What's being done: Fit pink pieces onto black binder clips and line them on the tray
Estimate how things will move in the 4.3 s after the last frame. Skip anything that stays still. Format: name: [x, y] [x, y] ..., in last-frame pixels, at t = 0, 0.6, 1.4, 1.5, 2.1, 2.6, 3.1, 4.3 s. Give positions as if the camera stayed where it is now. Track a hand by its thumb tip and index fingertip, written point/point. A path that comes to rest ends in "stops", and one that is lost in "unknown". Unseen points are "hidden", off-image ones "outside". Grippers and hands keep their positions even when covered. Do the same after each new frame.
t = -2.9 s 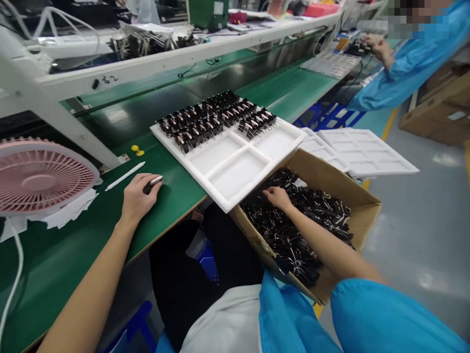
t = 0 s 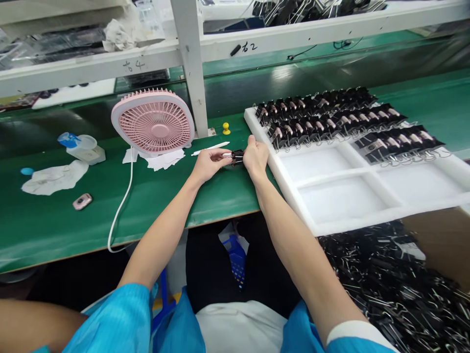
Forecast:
small pink piece: [228, 156] [217, 137] [217, 142] [219, 141] [235, 156] [232, 157] [228, 153] [224, 163]
black binder clip: [237, 157] [221, 149] [219, 153] [220, 154] [228, 167] [223, 166] [217, 157] [213, 161]
black binder clip: hidden hidden hidden [369, 241] [322, 170] [241, 158] [236, 151] hidden
left hand: [235, 160]/[232, 153] [225, 138]/[217, 134] [229, 145]/[223, 136] [231, 147]/[225, 138] [237, 159]/[235, 156] [236, 160]/[233, 155] [233, 158]/[231, 154] [229, 164]/[231, 156]
right hand: [250, 131]/[243, 149] [230, 176]/[234, 189] [349, 247]/[353, 248] [370, 245]/[371, 248] [346, 159]/[338, 173] [244, 144]/[242, 156] [243, 127]/[234, 150] unknown

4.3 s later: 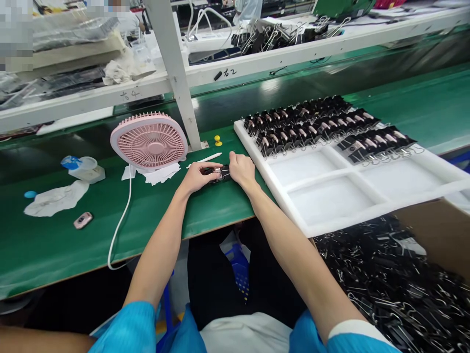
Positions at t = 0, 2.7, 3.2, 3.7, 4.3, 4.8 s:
small pink piece: [83, 220] hidden hidden [229, 164] [214, 166] [221, 170]
black binder clip: hidden hidden hidden hidden [237, 157] [231, 164]

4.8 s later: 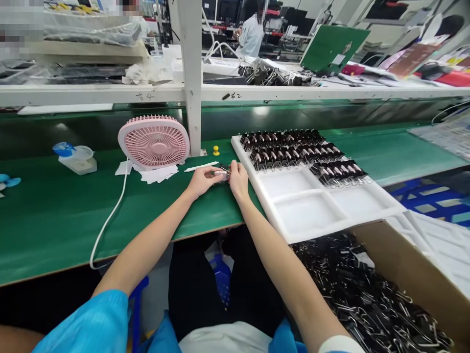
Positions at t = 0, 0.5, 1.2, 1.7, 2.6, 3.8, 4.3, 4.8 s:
small pink piece: [220, 176] [218, 169] [216, 172] [211, 160] [215, 164] [217, 173] stops
black binder clip: [228, 173] [228, 169] [223, 174] [214, 168] [210, 174] [209, 178] stops
left hand: [227, 177]/[223, 171] [222, 171]/[219, 165] [222, 175]/[219, 169] [221, 165]/[214, 156] [226, 168]/[219, 159] [221, 176]/[219, 171] stops
right hand: [233, 158]/[228, 169] [238, 156]/[230, 167] [233, 158]/[227, 170] [227, 183]/[226, 197] [305, 246]/[306, 246] [228, 159]/[225, 167] [227, 150]/[223, 165] [238, 152]/[231, 166]

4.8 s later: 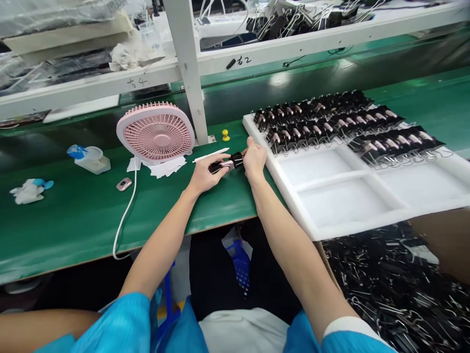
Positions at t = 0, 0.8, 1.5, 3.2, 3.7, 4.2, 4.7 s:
small pink piece: [228, 164] [227, 162] [341, 143] [352, 151] stops
black binder clip: [215, 167] [214, 166] [335, 131] [345, 145] stops
black binder clip: [237, 160] [234, 161] [343, 156] [356, 160] stops
small pink piece: [124, 183] [124, 183] [124, 183] [116, 182] [152, 168] [192, 153] [233, 163]
left hand: [227, 168]/[230, 158] [228, 165]/[230, 157] [213, 148]/[218, 150] [124, 179]/[118, 186] unknown
right hand: [249, 135]/[242, 152] [247, 137]/[238, 153] [338, 148]/[339, 148] [330, 262]/[334, 266] [343, 239]/[341, 235] [343, 242]/[341, 242] outside

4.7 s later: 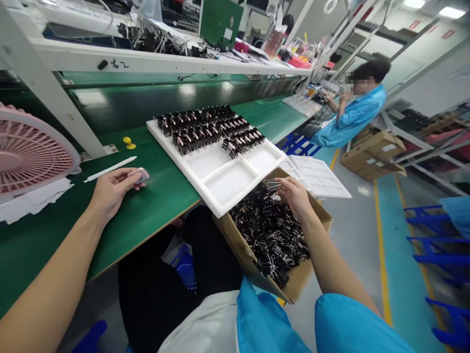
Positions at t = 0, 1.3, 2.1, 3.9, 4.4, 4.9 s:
small pink piece: [140, 176] [131, 183] [125, 182] [94, 168] [114, 166] [121, 169]
black binder clip: [272, 186] [147, 174] [149, 179] [95, 177] [113, 179] [120, 183]
left hand: [144, 175]/[142, 171] [140, 183]/[140, 177] [137, 181]/[134, 175] [98, 157]/[94, 171] [125, 169]/[108, 163] [129, 173]/[123, 166]
right hand: [280, 179]/[280, 184] [144, 150]/[148, 170] [149, 156]/[151, 173] [246, 205]/[247, 213] [249, 216]/[248, 212] [257, 201]/[261, 202]

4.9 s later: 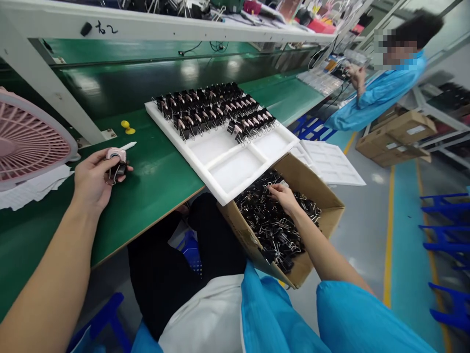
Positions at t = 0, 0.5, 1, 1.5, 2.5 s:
small pink piece: [116, 154] [125, 168] stops
black binder clip: [117, 170] [120, 186] [115, 175] stops
black binder clip: [267, 188] [191, 173] [136, 159] [142, 155] [140, 161]
left hand: [126, 159]/[120, 151] [131, 171]/[134, 165] [134, 171]/[132, 164] [133, 170]/[133, 163] [134, 169]/[132, 157]
right hand: [264, 188]/[267, 189] [195, 156]/[201, 166] [133, 153]/[143, 145] [144, 132]/[141, 149] [145, 131]/[140, 148]

